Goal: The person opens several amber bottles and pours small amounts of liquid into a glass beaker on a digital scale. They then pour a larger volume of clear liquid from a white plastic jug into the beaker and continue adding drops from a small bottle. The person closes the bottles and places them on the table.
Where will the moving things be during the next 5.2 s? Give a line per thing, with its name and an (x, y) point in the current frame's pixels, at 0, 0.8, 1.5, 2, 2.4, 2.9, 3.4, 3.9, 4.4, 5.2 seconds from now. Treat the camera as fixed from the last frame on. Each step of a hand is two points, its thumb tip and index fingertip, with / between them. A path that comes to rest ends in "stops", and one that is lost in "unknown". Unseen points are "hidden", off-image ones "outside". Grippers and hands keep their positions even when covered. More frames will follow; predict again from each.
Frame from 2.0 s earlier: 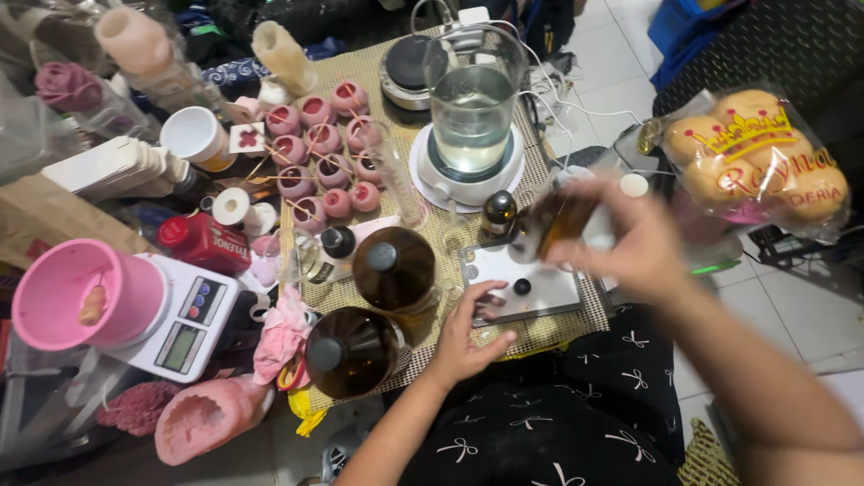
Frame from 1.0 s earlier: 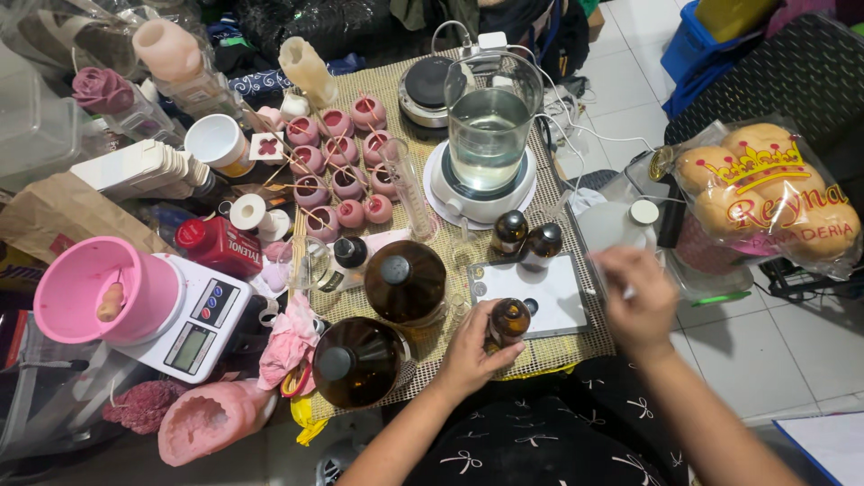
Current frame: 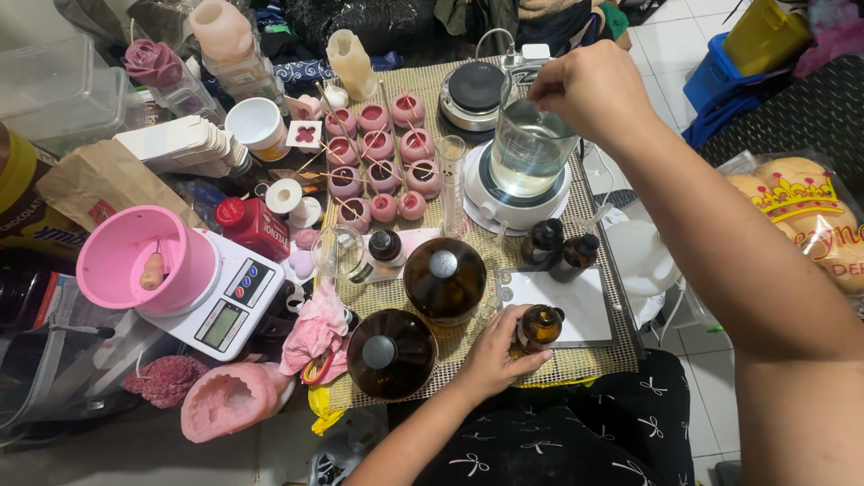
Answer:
right hand: (542, 104)/(536, 91) (520, 238)/(504, 204) (492, 221)/(493, 218) (495, 220)/(505, 218) (491, 222)/(500, 220) (489, 223)/(500, 220) (490, 221)/(497, 220) (487, 217)/(496, 216) (488, 217)/(495, 216) (483, 227)/(489, 229)

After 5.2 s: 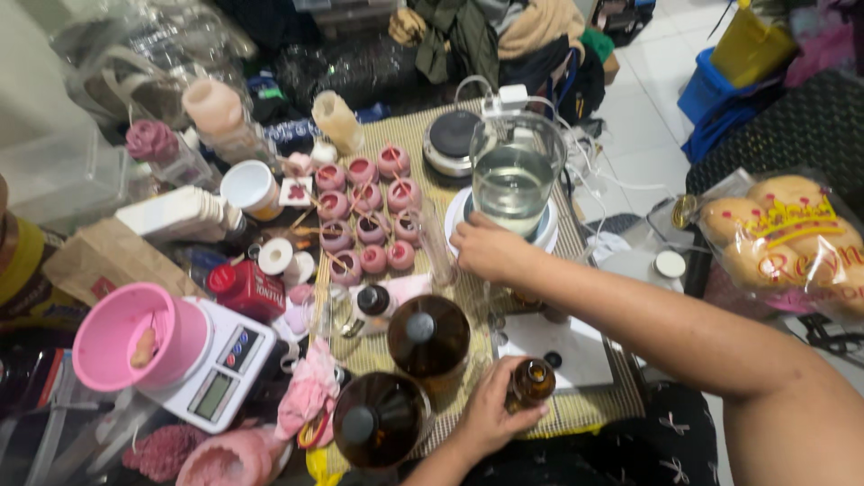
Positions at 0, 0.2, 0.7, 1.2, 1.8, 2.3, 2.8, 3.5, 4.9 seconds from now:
left hand: (546, 408)/(530, 362) (548, 409)/(532, 365) (544, 406)/(528, 359) (545, 405)/(530, 359) (546, 405)/(530, 360) (544, 407)/(529, 359) (542, 409)/(527, 361) (527, 397)/(523, 372) (531, 392)/(526, 366)
right hand: (469, 266)/(476, 266) (472, 265)/(477, 267) (479, 271)/(484, 269) (480, 272)/(486, 269) (478, 274)/(487, 273) (483, 274)/(488, 271) (480, 276)/(487, 273) (483, 277)/(487, 272) (489, 280)/(490, 274)

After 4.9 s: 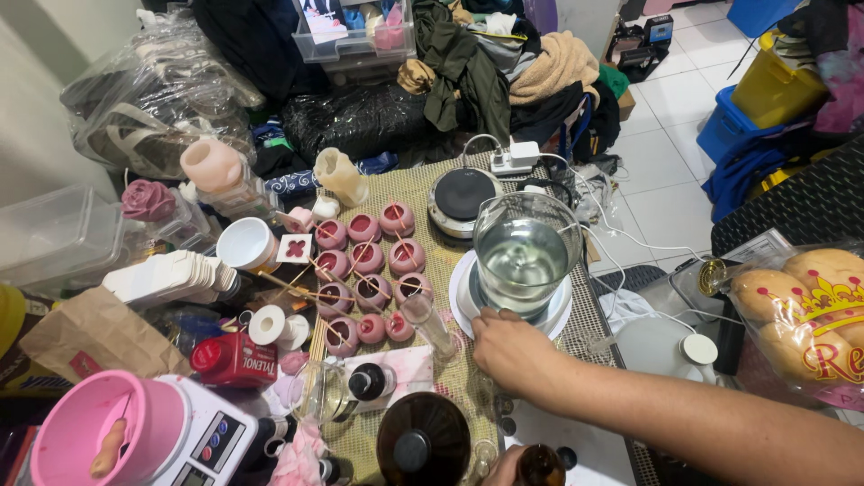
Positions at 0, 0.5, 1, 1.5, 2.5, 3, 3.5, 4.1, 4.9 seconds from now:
small amber bottle: (540, 468) (543, 441) (537, 447) (541, 454) (540, 455) (539, 453) (538, 454) (547, 455) (554, 467)
left hand: (544, 476)/(539, 442) (565, 477)/(546, 410) (559, 480)/(543, 420) (550, 461)/(539, 424) (544, 456)/(541, 425) (549, 456)/(540, 424) (564, 485)/(544, 426) outside/(553, 434) outside/(556, 440)
right hand: (495, 361)/(497, 354) (489, 355)/(490, 350) (492, 356)/(492, 351) (489, 360)/(494, 355) (491, 362)/(492, 357) (490, 361)/(493, 354) (520, 369)/(493, 340) (617, 485)/(601, 452) (575, 481)/(568, 449)

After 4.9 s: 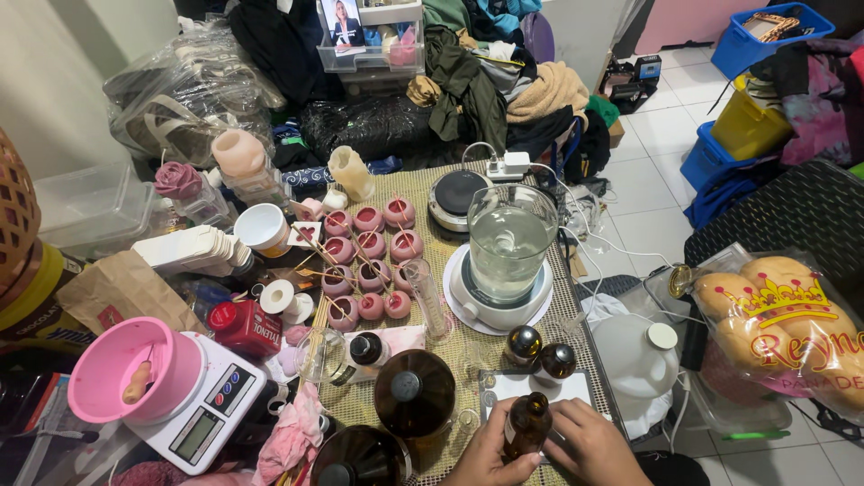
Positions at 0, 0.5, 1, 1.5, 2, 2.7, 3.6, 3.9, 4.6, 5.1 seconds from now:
small amber bottle: (527, 425) (533, 432) (538, 428) (537, 430) (537, 420) (528, 461) (527, 484) outside (272, 223) (395, 207)
small black bottle cap: hidden (578, 428) (571, 411) (563, 393) (555, 373) (556, 414) (561, 412) (471, 348) (256, 197) (376, 198)
left hand: (535, 456)/(530, 404) (545, 452)/(539, 411) (535, 431)/(528, 410) (536, 435)/(533, 405) (521, 428)/(565, 423) outside/(547, 443) outside/(521, 432) outside/(422, 427) (312, 224)/(278, 196) (402, 230)/(403, 193)
right hand: (546, 445)/(542, 416) (578, 439)/(576, 408) (571, 417)/(556, 389) (569, 412)/(535, 386) (571, 376)/(545, 365) (563, 437)/(544, 407) (555, 439)/(549, 410) outside/(571, 406) (566, 456)/(583, 433) (575, 451)/(593, 429)

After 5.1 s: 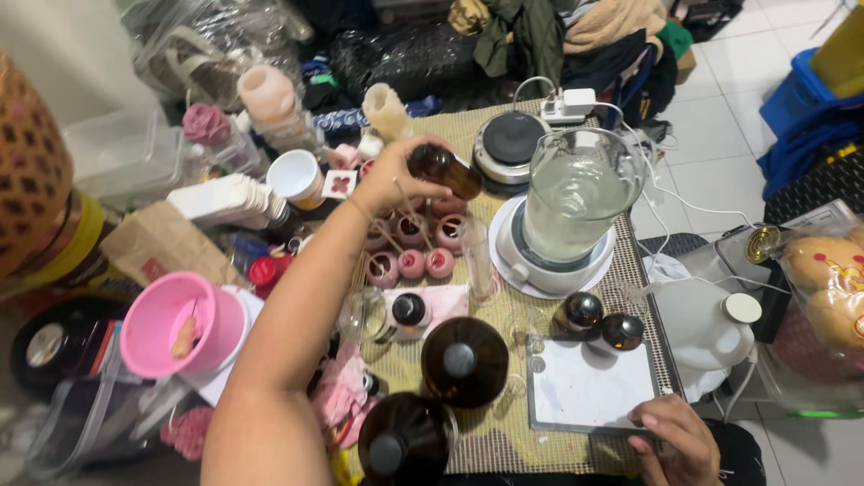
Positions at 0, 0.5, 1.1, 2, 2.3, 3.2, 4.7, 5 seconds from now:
small amber bottle: (445, 171) (468, 186) (476, 188) (482, 200) stops
small black bottle cap: (420, 159) (463, 171) (476, 174) (481, 186) stops
small glass beaker: (369, 317) (369, 317) (369, 317) (369, 317) (369, 317) (369, 317) outside outside
left hand: (446, 194)/(447, 153) (466, 210)/(477, 171) (464, 214)/(481, 167) (420, 461)/(405, 432) outside (393, 472)/(383, 459) outside/(449, 411) outside
right hand: (629, 431)/(654, 413) (625, 432)/(654, 417) (630, 430)/(659, 414) (630, 422)/(631, 416) (558, 410)/(556, 385) (589, 393)/(588, 373) (604, 460)/(634, 417) outside/(667, 437)

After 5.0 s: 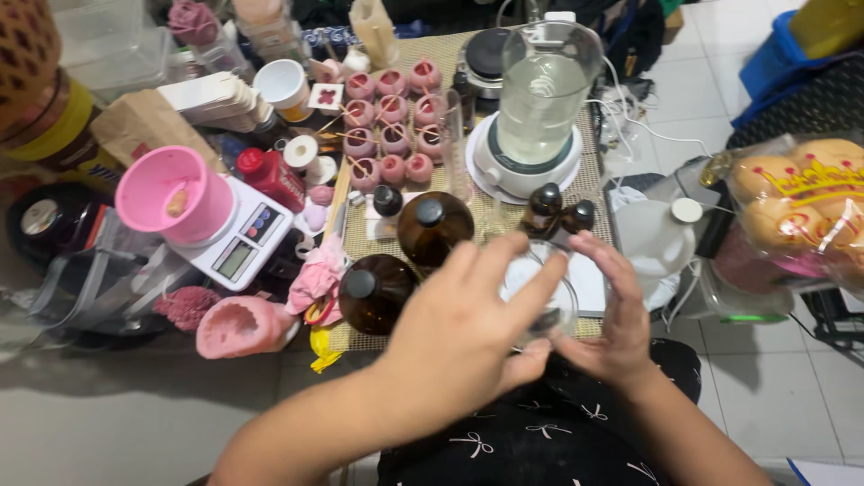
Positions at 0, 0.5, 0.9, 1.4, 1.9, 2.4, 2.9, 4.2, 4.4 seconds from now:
small glass beaker: (537, 290) (578, 296) (571, 276) (566, 280) (600, 276) (579, 274) (572, 268) (562, 267) (562, 267)
left hand: (536, 350)/(556, 257) (594, 338)/(586, 233) (584, 315)/(545, 218) (573, 299)/(563, 238) (583, 332)/(564, 250) (566, 327)/(550, 250) (562, 321)/(546, 248) (544, 301)/(516, 249) (552, 314)/(543, 291)
right hand: (542, 323)/(597, 252) (561, 321)/(598, 261) (572, 325)/(589, 257) (585, 315)/(600, 264) (589, 316)/(603, 250) (619, 300)/(602, 259) (604, 294)/(603, 261) (595, 296)/(614, 262) (663, 281)/(688, 262)

